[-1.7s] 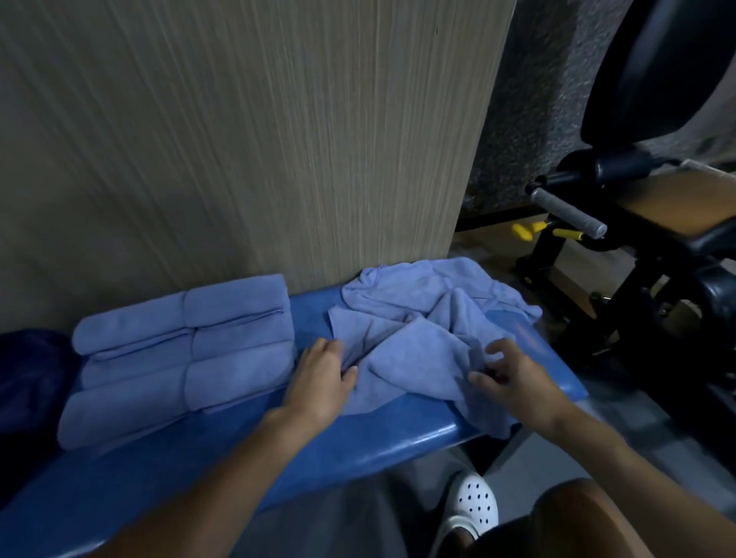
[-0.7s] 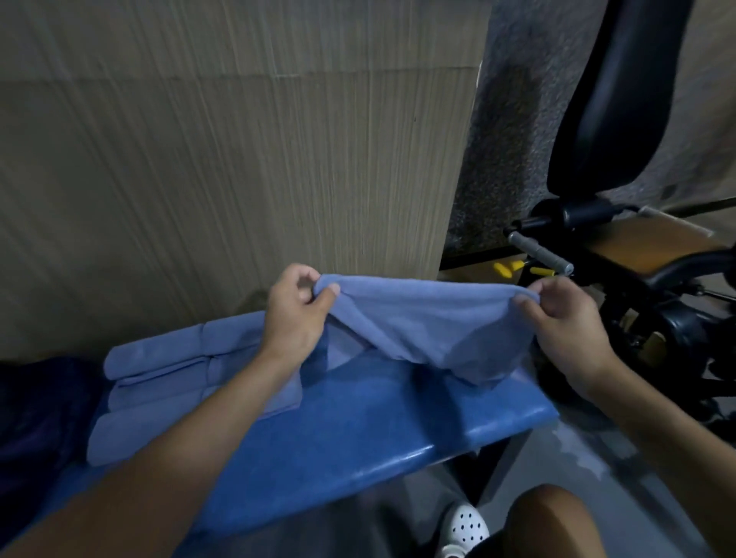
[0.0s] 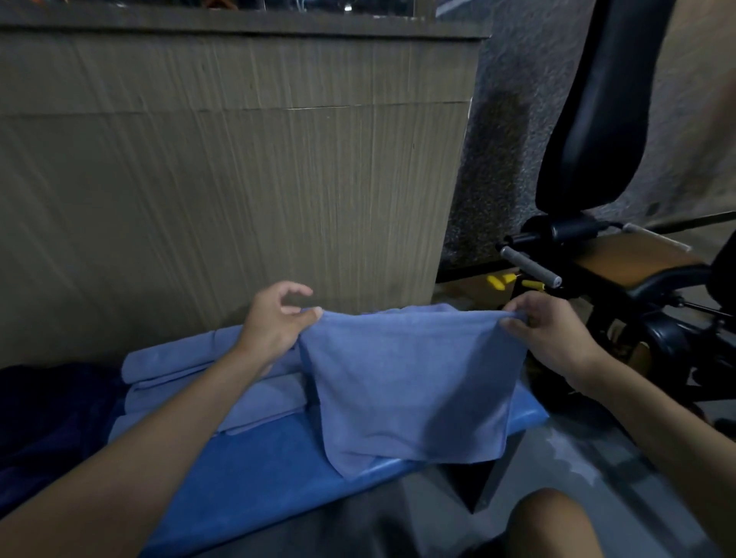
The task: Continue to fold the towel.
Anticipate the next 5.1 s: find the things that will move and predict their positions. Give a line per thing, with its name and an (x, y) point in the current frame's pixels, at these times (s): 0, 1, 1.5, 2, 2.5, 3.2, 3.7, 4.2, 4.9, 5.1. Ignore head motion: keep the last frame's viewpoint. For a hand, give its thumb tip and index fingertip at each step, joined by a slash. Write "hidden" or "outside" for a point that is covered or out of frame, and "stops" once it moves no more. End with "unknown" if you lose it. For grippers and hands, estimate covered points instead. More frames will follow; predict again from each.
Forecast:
blue towel with printed logo: (412, 385) (398, 348) (408, 352) (425, 369) (415, 329) (405, 410) (395, 427) (396, 432) (396, 421) (394, 420)
blue towel: (420, 308) (420, 308) (420, 308) (420, 308) (420, 308) (420, 308) (420, 308) (420, 308) (391, 315) (402, 314)
left hand: (319, 309)/(313, 296) (289, 267)/(295, 263) (287, 269)/(295, 254) (298, 280)/(297, 293) (311, 264)/(313, 270) (333, 411)/(323, 436) (383, 403)/(390, 379) (399, 418)/(400, 378) (388, 401)/(391, 368) (372, 381)/(373, 355)
right hand: (502, 320)/(503, 319) (514, 289)/(516, 272) (554, 273)/(554, 282) (571, 290)/(568, 304) (545, 262)/(539, 271) (504, 446)/(494, 448) (445, 405)/(445, 395) (415, 372)/(414, 360) (414, 347)/(414, 332) (451, 381)/(450, 366)

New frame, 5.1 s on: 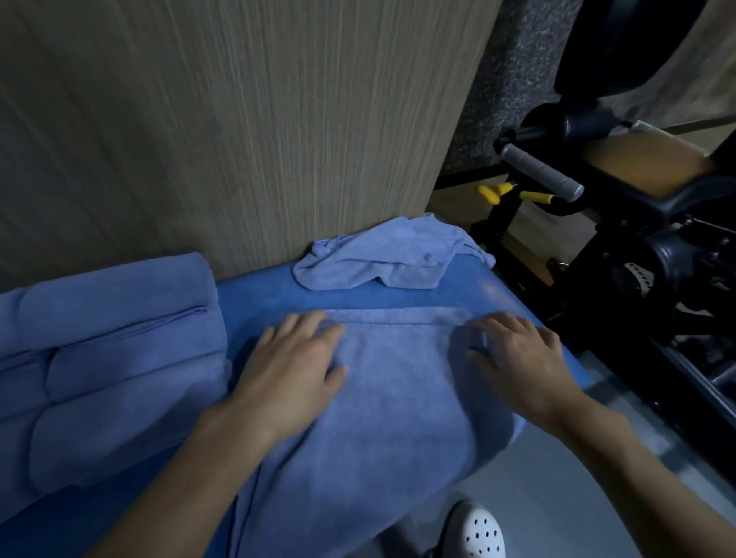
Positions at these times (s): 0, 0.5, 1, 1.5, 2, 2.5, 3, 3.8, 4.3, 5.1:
blue towel with printed logo: (385, 414) (381, 415) (384, 413) (377, 413) (415, 403) (429, 389) (448, 382) outside hidden hidden
left hand: (349, 358)/(347, 313) (322, 339)/(315, 319) (312, 337)/(302, 338) (307, 345)/(300, 346) (341, 319)/(331, 322) (346, 305)/(341, 303) (336, 279)/(334, 280) (312, 259)/(299, 278) unknown
right hand: (469, 346)/(465, 322) (474, 341)/(478, 334) (453, 345)/(470, 337) (456, 335)/(465, 330) (517, 315)/(530, 318) (558, 304)/(551, 306) (607, 286)/(603, 289) outside unknown

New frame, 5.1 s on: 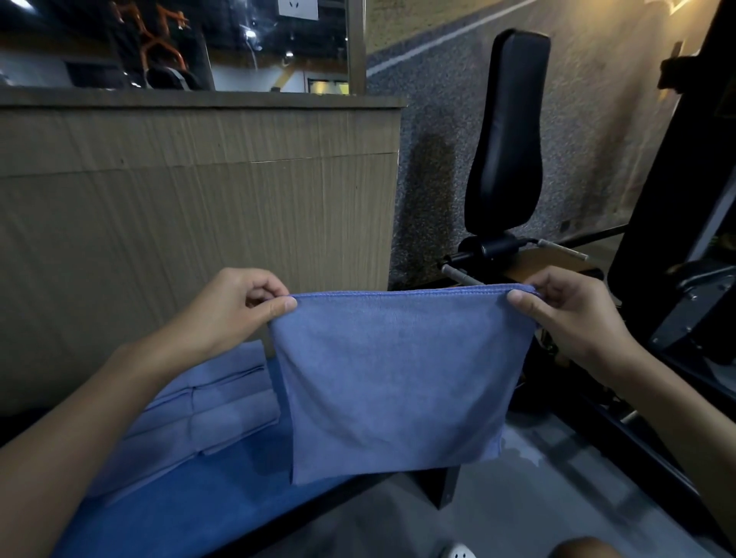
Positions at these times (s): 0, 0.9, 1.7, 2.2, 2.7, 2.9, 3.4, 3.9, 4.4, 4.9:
blue towel with printed logo: (398, 380) (399, 378) (380, 302) (373, 405) (377, 396) (374, 399) (373, 398) (372, 397) (375, 396) (387, 399)
left hand: (291, 303)/(290, 308) (292, 316)/(288, 322) (295, 289)/(297, 291) (303, 438)/(300, 442) (317, 371)/(317, 377) (311, 373)/(311, 379) (312, 367)/(307, 377) (321, 371)/(314, 362) (316, 406)/(305, 384) (313, 425)/(327, 415)
right hand: (508, 293)/(519, 301) (516, 312)/(525, 323) (470, 284)/(467, 287) (470, 431)/(464, 434) (442, 363)/(442, 370) (431, 360)/(430, 365) (429, 365)/(430, 369) (421, 360)/(435, 356) (440, 412)/(448, 385) (461, 408)/(466, 385)

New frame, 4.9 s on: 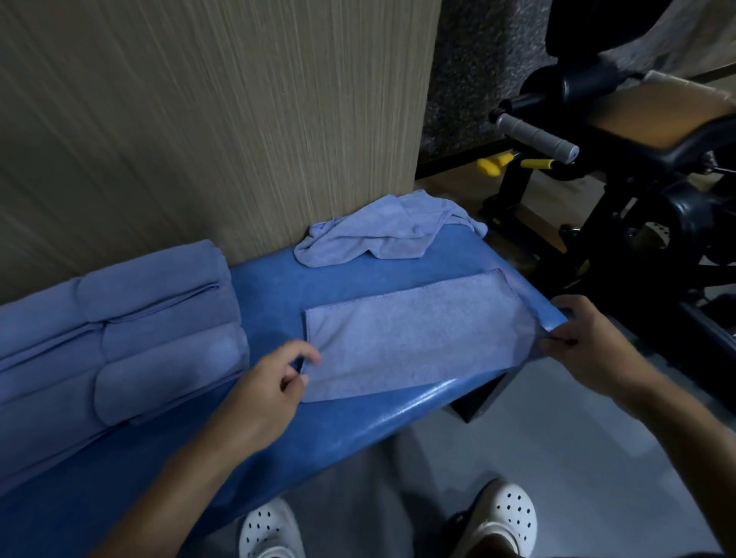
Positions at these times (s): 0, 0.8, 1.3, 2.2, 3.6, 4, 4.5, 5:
blue towel with printed logo: (420, 334) (415, 337) (401, 342) (405, 347) (407, 334) (410, 335) (395, 350) (380, 377)
left hand: (301, 375)/(322, 363) (383, 352)/(373, 304) (340, 308)/(334, 299) (334, 308)/(323, 312) (382, 346)/(379, 304) (380, 337)/(378, 295) (373, 335)/(367, 313) (372, 348)/(362, 337)
right hand: (538, 345)/(549, 308) (459, 322)/(459, 301) (445, 309)/(446, 290) (472, 288)/(470, 277) (431, 315)/(432, 295) (436, 328)/(434, 302) (434, 325)/(456, 330) (411, 336)/(419, 321)

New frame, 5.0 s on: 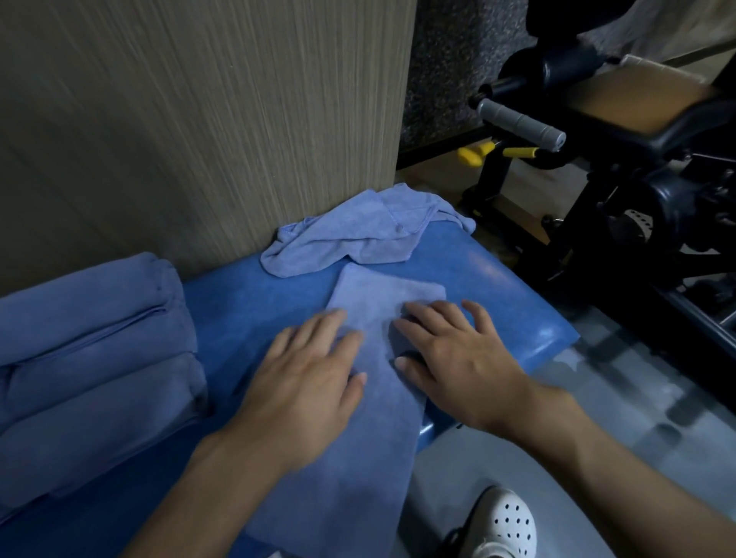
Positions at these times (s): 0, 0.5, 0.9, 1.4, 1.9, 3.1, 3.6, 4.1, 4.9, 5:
blue towel with printed logo: (368, 408) (363, 413) (361, 403) (364, 398) (371, 403) (374, 401) (373, 401) (373, 402) (374, 404) (373, 389)
left hand: (357, 376)/(345, 360) (354, 364)/(337, 356) (305, 323)/(282, 333) (301, 308)/(290, 306) (318, 322)/(316, 311) (333, 351)/(325, 314) (332, 347)/(313, 318) (353, 340)/(336, 346) (349, 377)/(330, 361) (345, 363)/(327, 346)
right hand: (402, 358)/(409, 337) (393, 337)/(373, 318) (381, 317)/(402, 316) (389, 300)/(397, 303) (396, 309)/(398, 299) (398, 333)/(404, 317) (397, 340)/(401, 293) (399, 326)/(412, 341) (404, 363)/(399, 332) (400, 348)/(398, 312)

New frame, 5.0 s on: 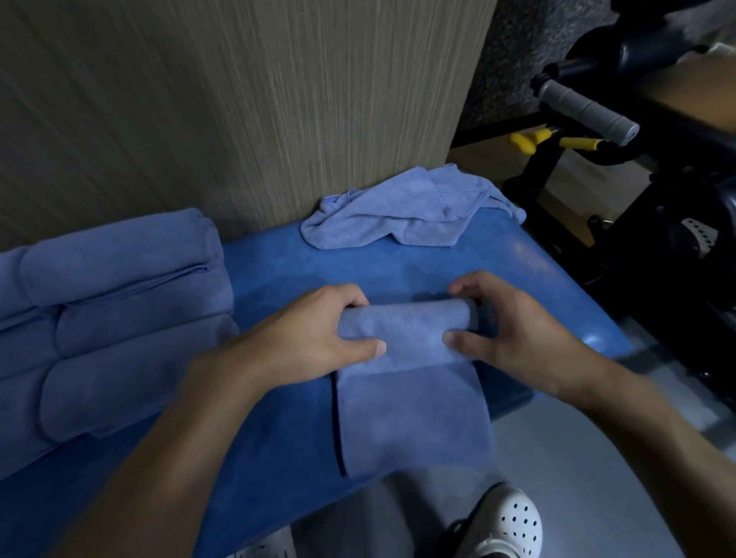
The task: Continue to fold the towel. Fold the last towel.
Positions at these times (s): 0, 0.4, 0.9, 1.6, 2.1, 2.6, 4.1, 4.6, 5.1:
blue towel with printed logo: (412, 374) (411, 361) (417, 379) (265, 321) outside outside outside stops
blue towel: (411, 208) (411, 208) (411, 208) (411, 208) (411, 208) (411, 208) (421, 253) (426, 277) (412, 237)
left hand: (386, 345)/(368, 324) (404, 360)/(369, 328) (405, 413)/(397, 346) (212, 356)/(165, 296) outside outside (321, 236)/(314, 249) (327, 293)/(316, 303) (299, 166)/(297, 187)
right hand: (443, 335)/(445, 299) (435, 349)/(452, 325) (446, 396)/(435, 314) (312, 328)/(349, 274) outside outside/(15, 350) (497, 321)/(503, 310) (501, 304)/(517, 280) (575, 189)/(586, 197)

